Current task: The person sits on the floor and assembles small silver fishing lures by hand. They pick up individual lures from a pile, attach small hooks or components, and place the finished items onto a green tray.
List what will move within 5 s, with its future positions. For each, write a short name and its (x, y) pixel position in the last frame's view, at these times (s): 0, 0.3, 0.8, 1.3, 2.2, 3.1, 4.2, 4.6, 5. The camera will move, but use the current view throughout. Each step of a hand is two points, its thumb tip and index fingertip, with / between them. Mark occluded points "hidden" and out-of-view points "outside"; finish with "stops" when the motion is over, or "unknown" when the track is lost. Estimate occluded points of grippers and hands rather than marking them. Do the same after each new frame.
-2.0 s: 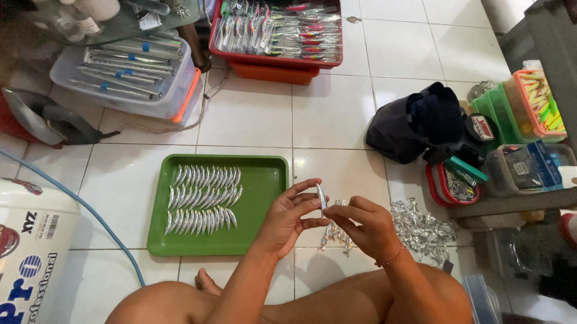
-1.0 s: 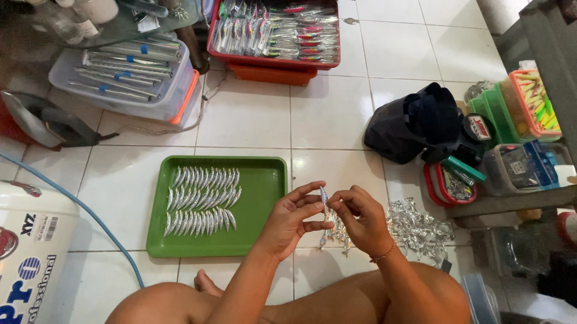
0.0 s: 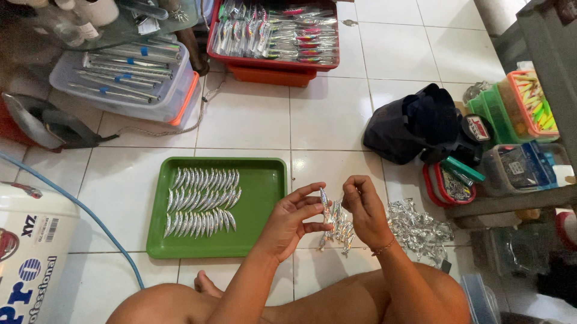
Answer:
small silver fishing lure: (325, 201) (322, 202) (324, 204) (326, 207) (321, 200) (311, 200) (317, 197) (321, 201) (328, 210)
left hand: (323, 206)/(323, 184) (325, 204)/(320, 186) (322, 203)/(321, 186) (323, 206)/(325, 193) (316, 200)/(319, 186) (303, 200)/(306, 188) (314, 197)/(311, 188) (328, 207)/(324, 199) (319, 205)/(316, 194)
right hand: (351, 187)/(343, 188) (345, 190)/(341, 183) (341, 186)/(342, 203) (329, 197)/(324, 190) (333, 197)/(328, 196) (415, 217)/(423, 221) (359, 199)/(355, 187) (329, 213)/(327, 206) (335, 215)/(334, 208)

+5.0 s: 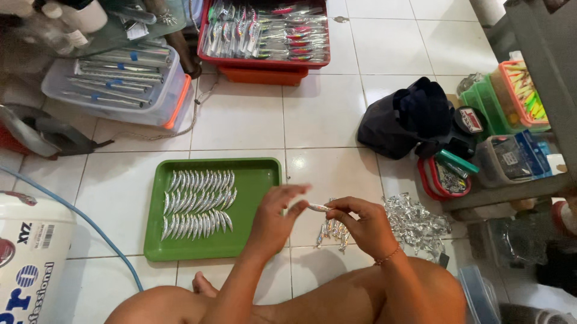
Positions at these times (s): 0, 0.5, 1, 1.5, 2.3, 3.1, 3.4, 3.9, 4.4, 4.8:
small silver fishing lure: (318, 208) (308, 195) (241, 201) (236, 199) (243, 197) stops
small silver fishing lure: hidden hidden hidden hidden (332, 214) (337, 203) (335, 208) (341, 208) (343, 213) (337, 207)
left hand: (312, 203)/(309, 192) (307, 205)/(311, 208) (248, 202)/(256, 210) (240, 197)/(247, 209) (315, 213)/(318, 208) (336, 213)/(337, 202) (335, 213)/(337, 202) (336, 217)/(343, 207) (340, 219)/(346, 212) (334, 215)/(339, 202)
right hand: (328, 212)/(327, 206) (344, 185)/(344, 179) (350, 184)/(348, 185) (350, 195)/(350, 198) (327, 213)/(329, 221) (342, 199)/(337, 191) (340, 199)/(339, 199) (345, 194)/(339, 204) (343, 199)/(341, 208) (342, 199)/(342, 198)

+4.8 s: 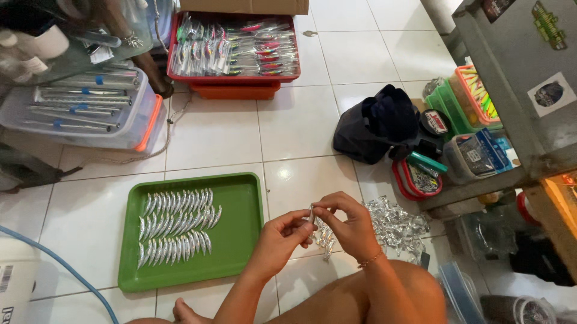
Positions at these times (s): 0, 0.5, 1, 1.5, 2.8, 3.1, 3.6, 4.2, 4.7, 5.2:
small silver fishing lure: (312, 219) (314, 221) (313, 220) (307, 212) (305, 215) (304, 220) (303, 215) (299, 212) (292, 210) (293, 217)
left hand: (310, 226)/(314, 213) (311, 226)/(312, 208) (312, 227)/(313, 202) (305, 219)/(305, 194) (311, 221)/(302, 212) (302, 215)/(301, 209) (295, 211)/(295, 206) (291, 208)/(291, 204) (281, 205)/(278, 198) (294, 220)/(294, 216)
right hand: (316, 210)/(315, 209) (316, 210)/(316, 209) (317, 212)/(315, 212) (320, 207)/(316, 209) (309, 209)/(309, 217) (307, 211)/(309, 214) (310, 210)/(314, 216) (312, 210)/(311, 214) (311, 206)/(305, 214) (302, 213)/(304, 225)

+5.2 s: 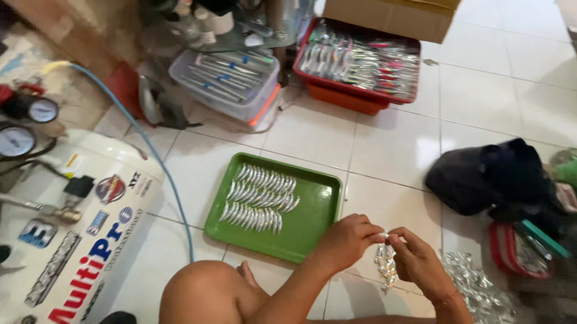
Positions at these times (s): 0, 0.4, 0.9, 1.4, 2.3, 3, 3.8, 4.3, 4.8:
small silver fishing lure: (383, 236) (331, 214) (289, 226) (291, 233) stops
small silver fishing lure: hidden hidden hidden hidden (377, 239) (371, 247) (381, 252) (380, 243) (378, 236)
left hand: (383, 238)/(383, 235) (329, 223)/(331, 226) (293, 229)/(282, 231) (343, 237)/(336, 235) (375, 244)/(372, 243) (373, 255)/(373, 247) (378, 254)/(382, 237) (378, 247)/(376, 229) (374, 243)/(374, 224)
right hand: (391, 235)/(388, 248) (388, 220)/(378, 235) (457, 225)/(440, 251) (482, 258)/(478, 269) (476, 244)/(475, 240) (375, 244)/(373, 240) (388, 237)/(383, 237) (392, 235)/(385, 239) (398, 235)/(388, 242)

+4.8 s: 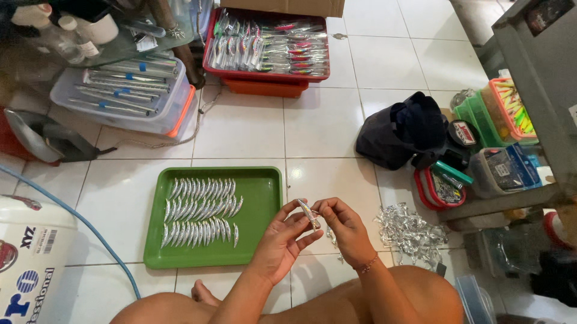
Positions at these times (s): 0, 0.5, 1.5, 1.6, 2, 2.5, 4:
small silver fishing lure: (308, 213) (306, 212) (307, 222) (312, 223) (308, 219) (308, 216) (296, 214)
left hand: (306, 220)/(303, 203) (305, 219)/(302, 202) (317, 225)/(312, 220) (318, 227)/(314, 223) (309, 222)/(312, 212) (309, 219)/(313, 211) (296, 212)/(294, 213)
right hand: (324, 207)/(318, 216) (328, 205)/(318, 212) (312, 212)/(308, 215) (314, 211)/(314, 220) (311, 215)/(311, 215) (314, 215)/(314, 217) (321, 211)/(313, 211)

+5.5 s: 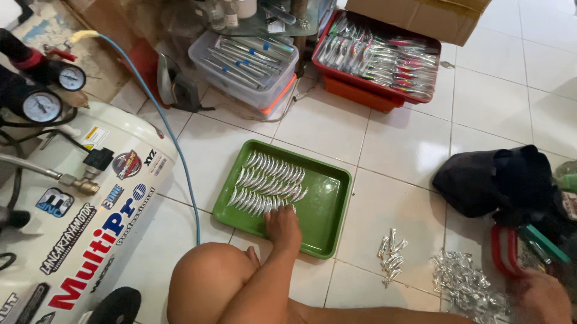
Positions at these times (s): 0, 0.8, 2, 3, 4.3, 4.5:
small silver fishing lure: (293, 211) (304, 220) stops
small silver fishing lure: hidden hidden (397, 261) (396, 246) (394, 232) (393, 231)
left hand: (289, 216)/(293, 217) (353, 229)/(350, 239) (391, 254)/(396, 251) (394, 249)/(395, 236) (391, 240)/(391, 223) (390, 239)/(390, 222)
right hand: (512, 289)/(512, 280) (401, 232)/(404, 237) (401, 241)/(400, 243) (405, 237)/(400, 232) (414, 234)/(406, 234) (413, 234)/(405, 234)

